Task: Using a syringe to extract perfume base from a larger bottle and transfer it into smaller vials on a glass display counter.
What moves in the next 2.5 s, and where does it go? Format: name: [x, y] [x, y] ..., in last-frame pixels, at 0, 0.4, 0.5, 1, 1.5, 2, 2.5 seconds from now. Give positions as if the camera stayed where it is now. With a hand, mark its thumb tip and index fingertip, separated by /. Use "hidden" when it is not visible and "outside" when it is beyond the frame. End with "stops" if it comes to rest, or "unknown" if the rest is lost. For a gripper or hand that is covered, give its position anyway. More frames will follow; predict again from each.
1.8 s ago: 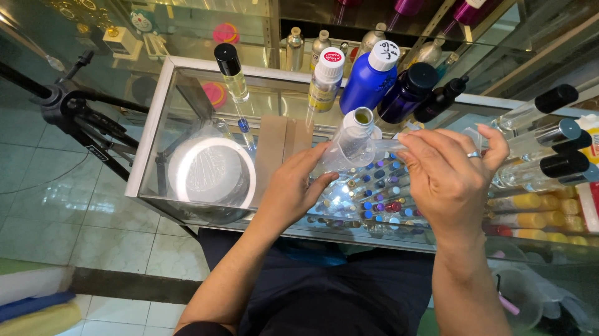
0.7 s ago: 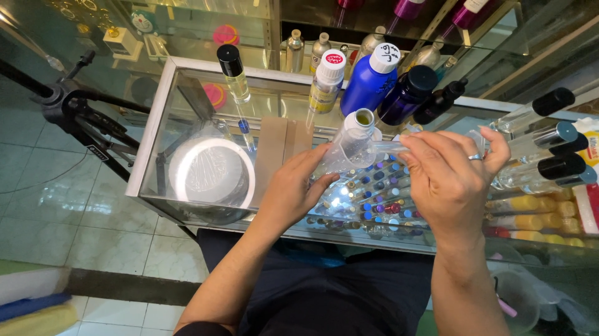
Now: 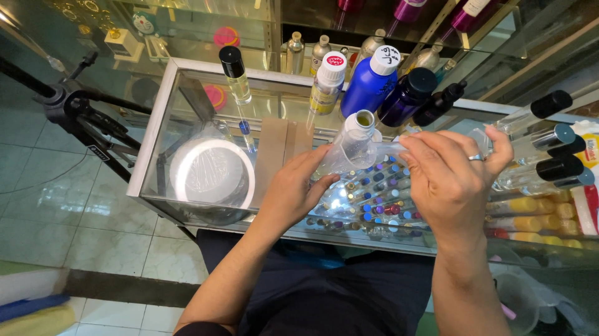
clear plastic measuring beaker: [347, 155] [348, 156] [346, 155] [345, 155] [347, 156] [342, 154] [332, 153]
clear plastic graduated cylinder: [398, 148] [394, 150] [395, 143] [392, 148] [386, 152] [402, 161] [395, 170]
right hand: [403, 141]/[402, 143] [409, 138]/[398, 147] [397, 141]/[401, 142] [399, 143]/[396, 147] [398, 144]/[392, 148] [388, 168]/[406, 157] [380, 176]/[391, 170]

